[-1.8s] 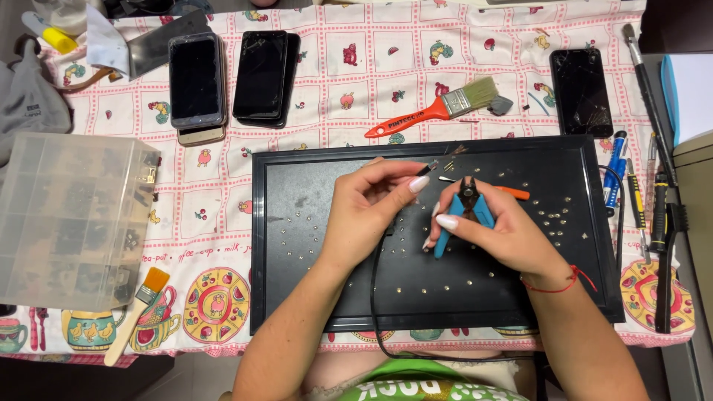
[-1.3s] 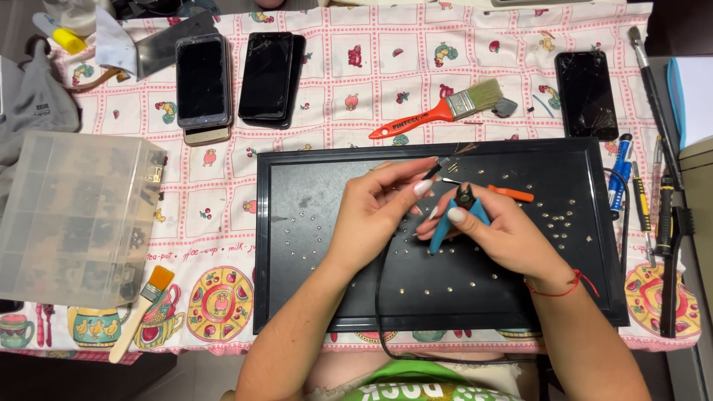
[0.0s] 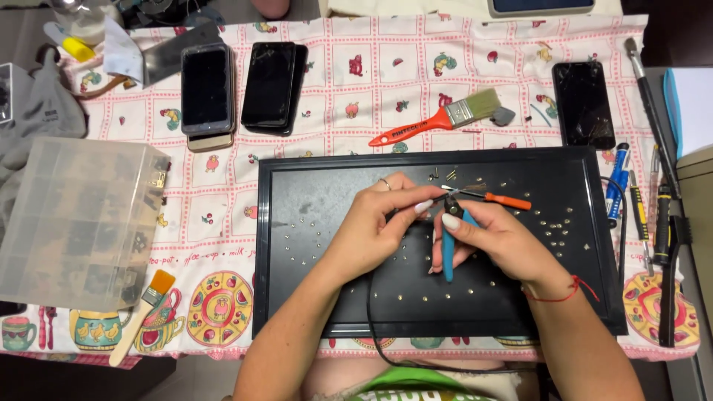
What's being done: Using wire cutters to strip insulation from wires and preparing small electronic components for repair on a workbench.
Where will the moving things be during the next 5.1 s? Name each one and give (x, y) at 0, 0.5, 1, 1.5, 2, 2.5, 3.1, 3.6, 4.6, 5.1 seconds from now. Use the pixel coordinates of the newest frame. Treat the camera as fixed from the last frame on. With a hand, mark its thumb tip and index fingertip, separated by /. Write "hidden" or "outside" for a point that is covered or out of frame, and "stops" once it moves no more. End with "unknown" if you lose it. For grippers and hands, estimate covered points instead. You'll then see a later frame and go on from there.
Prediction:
blue-handled wire cutters: (451, 229) (453, 231) (460, 228) (473, 202) (441, 225) (446, 230) (449, 230) (452, 223) (498, 186) (458, 201)
left hand: (424, 207)/(441, 191) (424, 207)/(441, 194) (424, 201)/(437, 187) (418, 195)/(423, 179) (427, 203)/(437, 186) (427, 203)/(440, 189) (423, 202)/(433, 187) (423, 201)/(429, 183) (399, 163)/(426, 184) (421, 191)/(435, 188)
right hand: (443, 218)/(428, 231) (446, 221)/(428, 231) (445, 212)/(439, 233) (471, 186)/(451, 195) (440, 213)/(420, 230) (447, 214)/(426, 235) (438, 215)/(428, 238) (439, 207)/(433, 225) (509, 154)/(468, 157) (459, 192)/(438, 188)

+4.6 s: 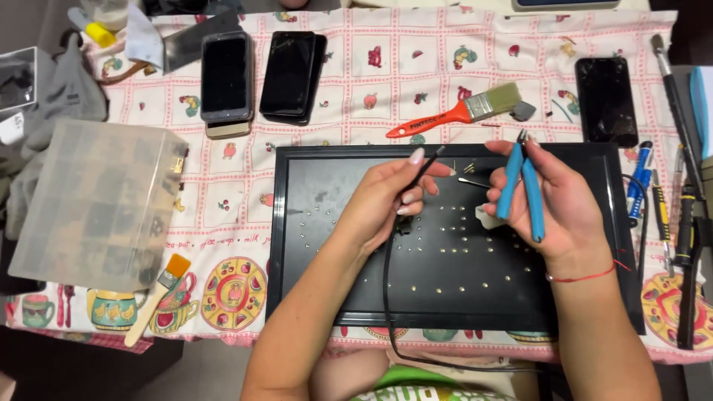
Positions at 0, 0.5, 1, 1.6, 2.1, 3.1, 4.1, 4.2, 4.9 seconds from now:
blue-handled wire cutters: (520, 178) (480, 191) (473, 216) (481, 227) (479, 233) (519, 185) (532, 189) (532, 191) (531, 216)
black electrical cable: (385, 278) (390, 274) (389, 285) (388, 286) (383, 287) (392, 290) (398, 296) (398, 293) (399, 305)
left hand: (422, 152)/(448, 174) (444, 180)/(458, 178) (459, 197)/(475, 181) (460, 209)/(481, 190) (452, 208)/(477, 188) (454, 198)/(465, 190) (467, 208)/(469, 198) (473, 207)/(466, 180) (465, 191)/(466, 191)
right hand: (532, 146)/(490, 148) (482, 182)/(460, 178) (465, 209)/(446, 220) (480, 213)/(456, 230) (474, 219)/(455, 241) (478, 198)/(475, 175) (484, 190)/(486, 192) (483, 194)/(484, 195) (483, 198)/(487, 200)

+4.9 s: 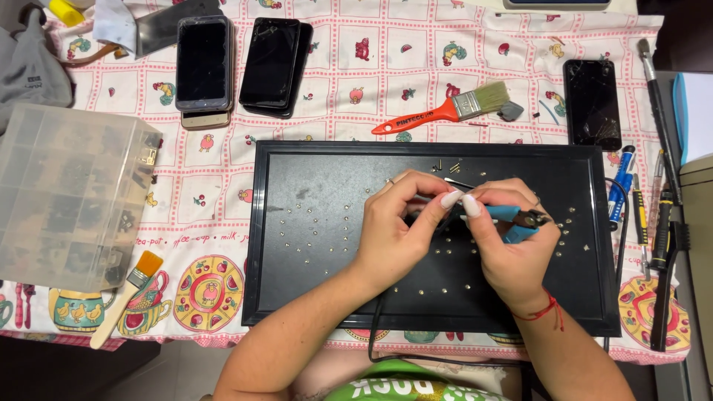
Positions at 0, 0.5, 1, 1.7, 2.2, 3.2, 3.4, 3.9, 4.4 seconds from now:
blue-handled wire cutters: (515, 221) (490, 244) (510, 224) (524, 209) (569, 277) (509, 302) stops
black electrical cable: (378, 310) (375, 311) (376, 306) (373, 295) (364, 301) (368, 312) stops
left hand: (449, 194)/(450, 193) (450, 193)/(454, 193) (451, 193)/(462, 188) (449, 205)/(452, 175) (452, 239)/(467, 233) (453, 278)/(457, 275) (454, 281)/(457, 275) (456, 280)/(460, 271) (455, 274)/(454, 273)
right hand: (467, 201)/(471, 202) (467, 209)/(470, 209) (473, 196)/(479, 200) (506, 214)/(500, 197) (561, 282)/(534, 274) (498, 314)/(455, 288) stops

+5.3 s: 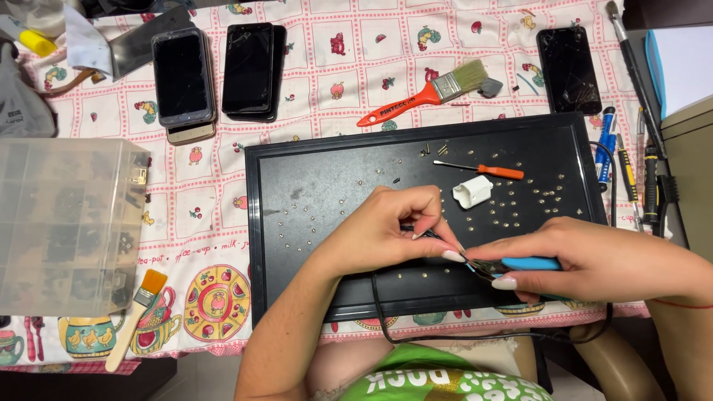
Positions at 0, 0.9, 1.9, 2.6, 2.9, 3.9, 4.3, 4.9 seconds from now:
blue-handled wire cutters: (515, 267) (507, 266) (504, 267) (518, 229) (546, 203) (489, 216) stops
left hand: (457, 253)/(409, 231) (449, 242)/(402, 234) (447, 239)/(396, 238) (443, 207)/(463, 196) (439, 195)/(454, 187) stops
right hand: (510, 282)/(462, 261) (484, 276)/(483, 295) (472, 275)/(514, 305) (499, 234)/(476, 232) (537, 211)/(513, 180) (474, 230)/(487, 196) (477, 219)/(488, 196) (482, 219)/(489, 192)

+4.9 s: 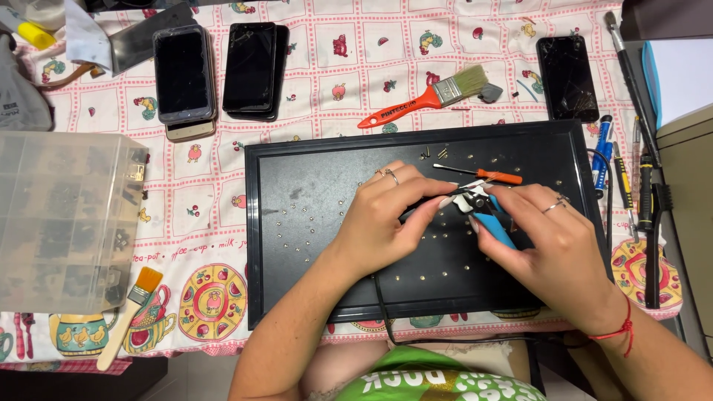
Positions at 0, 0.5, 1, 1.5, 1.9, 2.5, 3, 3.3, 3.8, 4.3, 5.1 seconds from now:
blue-handled wire cutters: (489, 216) (492, 217) (483, 216) (481, 211) (476, 201) (477, 193) (466, 198) (464, 192) (458, 166) (454, 170) (521, 151)
black electrical cable: (380, 297) (382, 297) (380, 299) (374, 302) (366, 295) (370, 302) (370, 296) (367, 285) (363, 297) (384, 285) (374, 277)
left hand: (444, 198)/(453, 189) (442, 196)/(453, 187) (437, 197)/(440, 193) (444, 196)/(435, 214) (444, 193)/(432, 222) (446, 190)/(427, 215) (430, 180)/(423, 210) (427, 175)/(404, 204) (415, 171)/(419, 162) (406, 159)/(418, 183) (392, 147)/(405, 172)
right hand: (482, 222)/(490, 195) (480, 219)/(489, 197) (481, 215)/(490, 193) (483, 217)/(494, 188) (487, 198)/(489, 176) (482, 189)/(482, 169) (479, 196)/(471, 177) (477, 193)/(469, 174) (462, 161)/(462, 145) (451, 168)/(455, 150) (511, 132)/(495, 122)

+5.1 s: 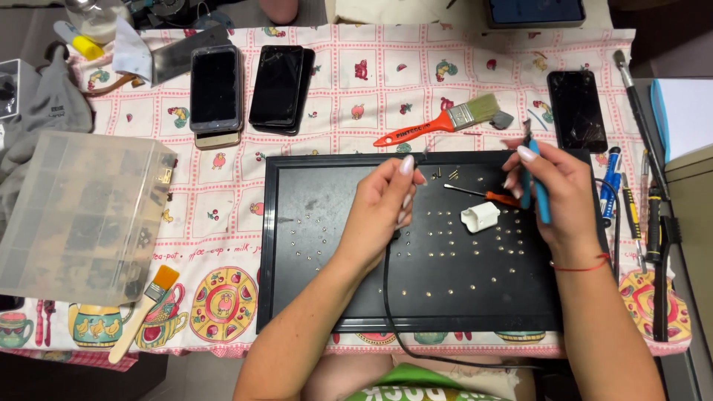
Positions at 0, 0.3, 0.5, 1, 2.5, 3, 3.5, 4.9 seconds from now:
blue-handled wire cutters: (531, 173) (511, 182) (512, 183) (480, 203) (518, 163) (512, 185) (521, 193) (513, 235)
black electrical cable: (385, 284) (388, 282) (392, 283) (404, 291) (387, 293) (386, 286) (395, 295) (393, 303)
left hand: (409, 162)/(420, 186) (422, 169)/(435, 182) (425, 173)/(435, 178) (449, 198)/(451, 177) (442, 204)/(455, 198) (435, 180)/(444, 188) (456, 207)/(456, 204) (450, 198)/(452, 203)
right hand: (522, 155)/(507, 145) (514, 163)/(488, 138) (512, 168)/(487, 140) (459, 215)/(463, 176) (504, 164)/(512, 142) (514, 163)/(495, 127) (492, 196)/(483, 181) (476, 212)/(485, 200)

